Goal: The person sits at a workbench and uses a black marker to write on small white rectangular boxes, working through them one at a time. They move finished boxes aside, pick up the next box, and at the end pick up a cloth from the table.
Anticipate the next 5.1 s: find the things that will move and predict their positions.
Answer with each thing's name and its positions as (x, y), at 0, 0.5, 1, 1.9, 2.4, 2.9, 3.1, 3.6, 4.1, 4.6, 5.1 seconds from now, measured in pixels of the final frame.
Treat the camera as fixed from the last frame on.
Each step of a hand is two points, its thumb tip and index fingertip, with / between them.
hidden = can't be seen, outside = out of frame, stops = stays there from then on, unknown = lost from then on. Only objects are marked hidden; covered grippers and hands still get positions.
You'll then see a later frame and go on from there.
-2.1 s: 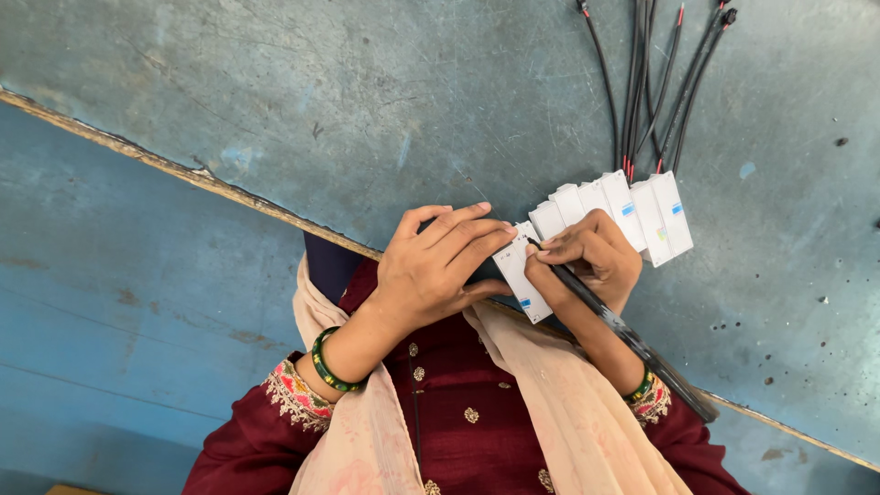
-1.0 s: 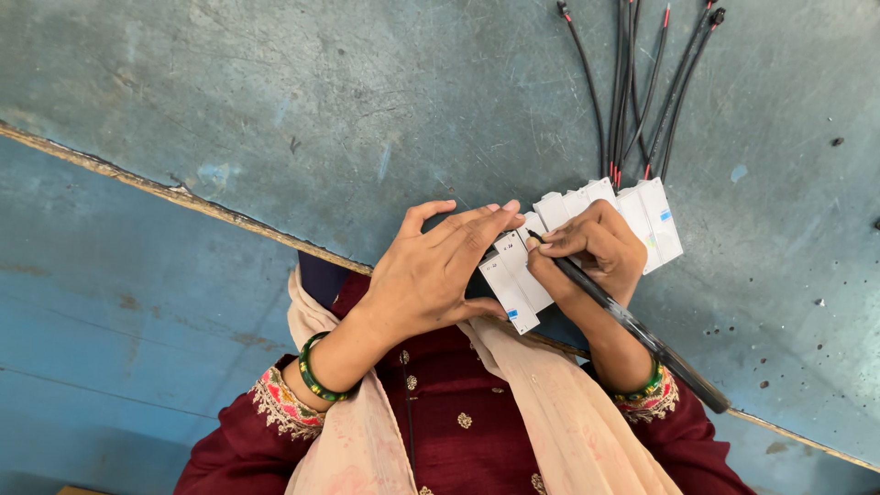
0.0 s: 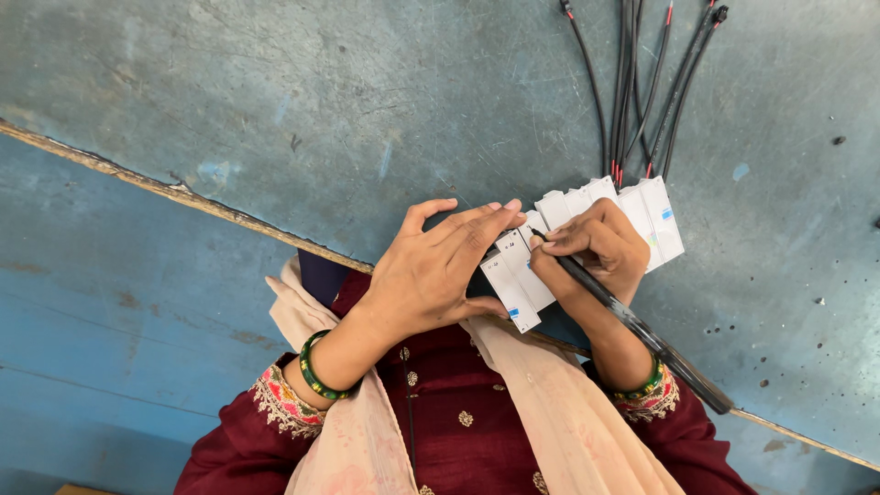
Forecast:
black marker: (633, 320) (630, 319) (630, 318) (630, 317) (636, 319) (657, 294) (652, 301) (646, 312) stops
left hand: (511, 318)/(510, 204) (511, 318)/(510, 203) (511, 318)/(510, 203) (510, 317)/(510, 205) (509, 319)/(510, 206) (502, 335)/(528, 194) (502, 334)/(526, 196) (504, 337)/(521, 203) stops
right hand: (535, 241)/(557, 251) (536, 240)/(556, 249) (537, 238)/(556, 247) (539, 236)/(560, 245) (543, 239)/(564, 248) (557, 221)/(578, 227) (550, 225)/(569, 231) (545, 235)/(565, 241) stops

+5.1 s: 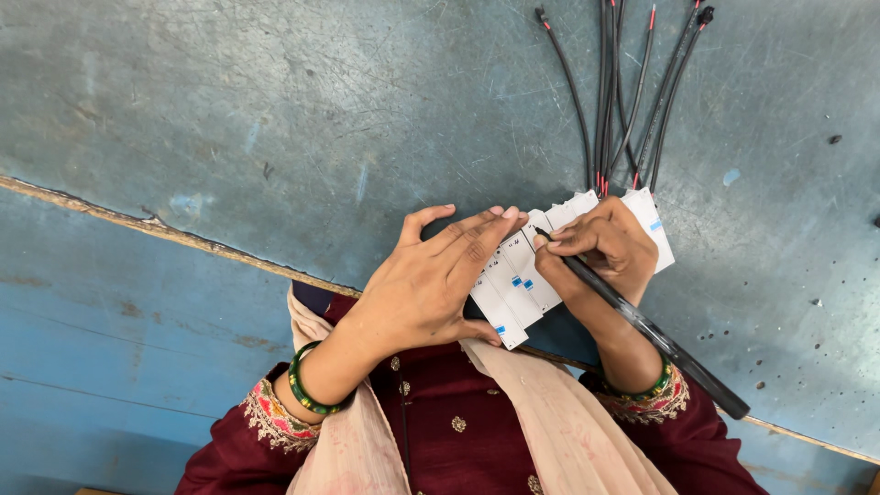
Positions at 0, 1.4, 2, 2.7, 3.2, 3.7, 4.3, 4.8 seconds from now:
black marker: (641, 322) (642, 323) (642, 319) (670, 312) (662, 309) (651, 325) (659, 325) (662, 324)
left hand: (494, 349)/(510, 215) (494, 348)/(510, 216) (497, 348)/(510, 215) (497, 345)/(510, 213) (515, 356)/(526, 189) (527, 343)/(533, 189) stops
right hand: (537, 241)/(557, 247) (541, 241)/(562, 248) (542, 237)/(562, 244) (560, 236)/(582, 243) (558, 233)/(581, 242) (552, 244)/(575, 254) stops

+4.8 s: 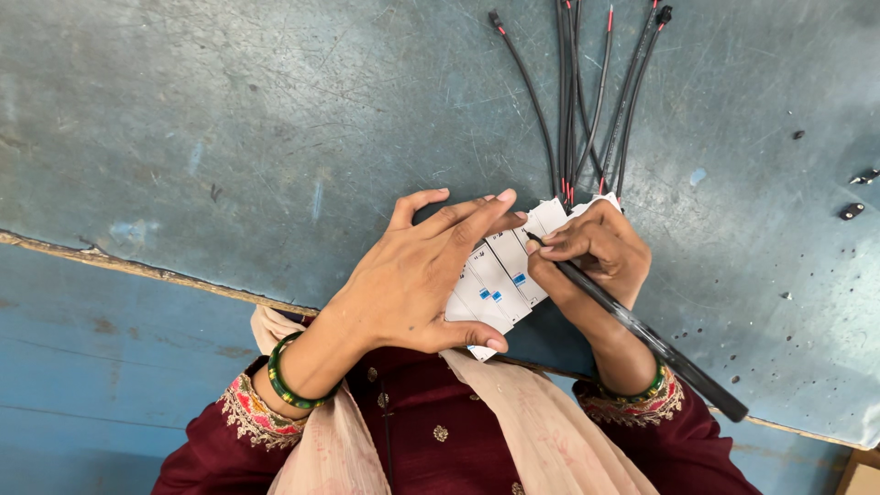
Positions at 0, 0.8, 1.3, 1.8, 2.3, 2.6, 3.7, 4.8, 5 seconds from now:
black marker: (637, 325) (635, 324) (638, 322) (636, 323) (639, 325) (637, 322) (668, 309) (654, 319) (650, 320)
left hand: (504, 354)/(501, 194) (502, 356)/(498, 191) (501, 355)/(499, 192) (503, 357)/(499, 192) (501, 358)/(497, 191) (502, 358)/(498, 191) (513, 347)/(521, 187) (515, 351)/(513, 186) (515, 352)/(513, 185)
right hand: (531, 247)/(551, 255) (532, 246)/(553, 256) (535, 244)/(557, 253) (535, 244)/(554, 253) (537, 245)/(558, 254) (536, 241)/(557, 251) (556, 232)/(579, 240) (545, 242)/(569, 250) (544, 242)/(567, 250)

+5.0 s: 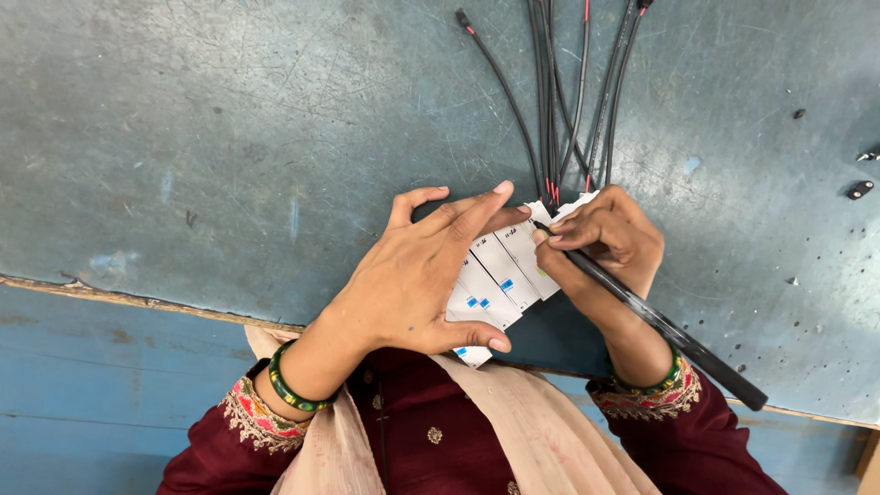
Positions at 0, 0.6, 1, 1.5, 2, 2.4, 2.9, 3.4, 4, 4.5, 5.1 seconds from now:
black marker: (649, 313) (648, 314) (647, 317) (665, 311) (653, 321) (650, 324) (651, 324) (653, 332) (573, 243) (653, 194) (739, 228)
left hand: (509, 355)/(498, 187) (505, 354)/(494, 185) (504, 357)/(492, 190) (504, 356)/(493, 191) (503, 357)/(490, 192) (503, 364)/(489, 195) (503, 366)/(490, 194) (506, 368)/(492, 192) (459, 198)/(462, 138) (480, 237)/(474, 108) (501, 291)/(466, 187)
right hand: (539, 237)/(562, 246) (539, 234)/(563, 245) (536, 239)/(558, 248) (548, 231)/(572, 241) (540, 240)/(564, 250) (537, 242)/(561, 253) (537, 243)/(559, 252) (538, 245)/(562, 256) (496, 194)/(514, 201) (552, 136)/(578, 143) (634, 147)/(650, 163)

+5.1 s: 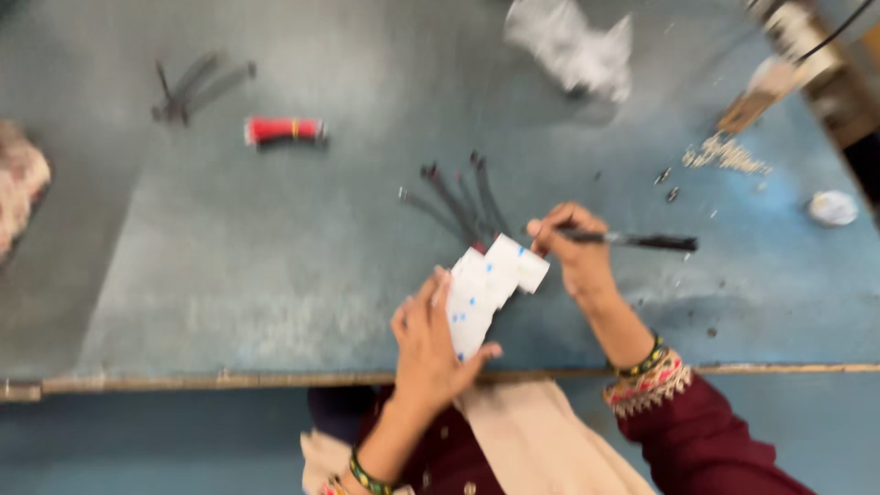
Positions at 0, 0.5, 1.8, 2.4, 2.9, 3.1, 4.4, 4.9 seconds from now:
black marker: (619, 239) (618, 242) (566, 270) (605, 350) (593, 375) (596, 377) stops
white box with green-yellow sticker: (480, 276) (480, 276) (483, 310) (482, 319) (486, 323) (487, 324) (490, 330) (492, 330)
white box with blue sticker: (500, 265) (500, 265) (495, 304) (495, 312) (498, 316) stops
left hand: (499, 350)/(440, 277) (480, 304)/(424, 233) (503, 341)/(479, 271) (523, 364)/(480, 287) (527, 369)/(485, 298) (531, 366)/(488, 299) (538, 368)/(497, 304) (539, 369)/(497, 302)
right hand: (530, 226)/(545, 230) (543, 228)/(557, 230) (500, 258)/(509, 252) (515, 328)/(532, 325) (506, 337)/(523, 338) (511, 338)/(529, 341) (518, 337)/(534, 341) (520, 337)/(537, 342)

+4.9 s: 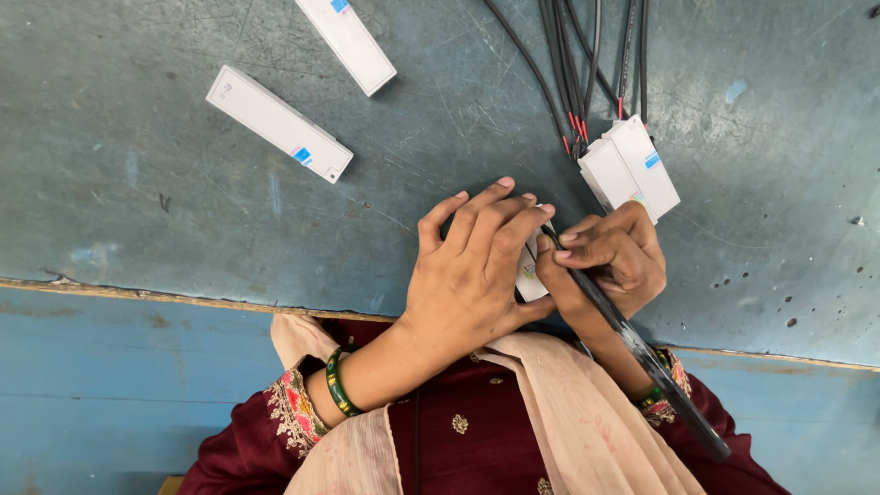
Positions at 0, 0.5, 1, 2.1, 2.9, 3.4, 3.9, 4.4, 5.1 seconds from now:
black marker: (633, 337) (639, 328) (685, 300) (677, 315) (664, 348) (653, 347) (659, 373) (656, 366) (657, 364)
white box with green-yellow sticker: (524, 264) (523, 259) (479, 219) (395, 141) stops
white box with blue sticker: (546, 249) (543, 248) (502, 201) (408, 55) stops
white box with green-yellow sticker: (613, 180) (613, 180) (613, 180) (539, 268) hidden hidden hidden hidden hidden
white box with blue sticker: (645, 166) (645, 166) (645, 166) (561, 253) (550, 282) (536, 270) (540, 266) stops
left hand: (556, 291)/(543, 205) (552, 290)/(535, 200) (504, 250)/(484, 146) (498, 270)/(556, 217) (518, 288)/(570, 199) (508, 274)/(560, 239) (522, 290)/(578, 226) (529, 291)/(584, 230) (530, 288)/(584, 228)
right hand: (547, 237)/(569, 258) (547, 228)/(569, 248) (595, 201)/(623, 220) (562, 241)/(591, 255) (548, 269)/(577, 284) (538, 261)/(566, 275) (540, 277)/(572, 294) stops

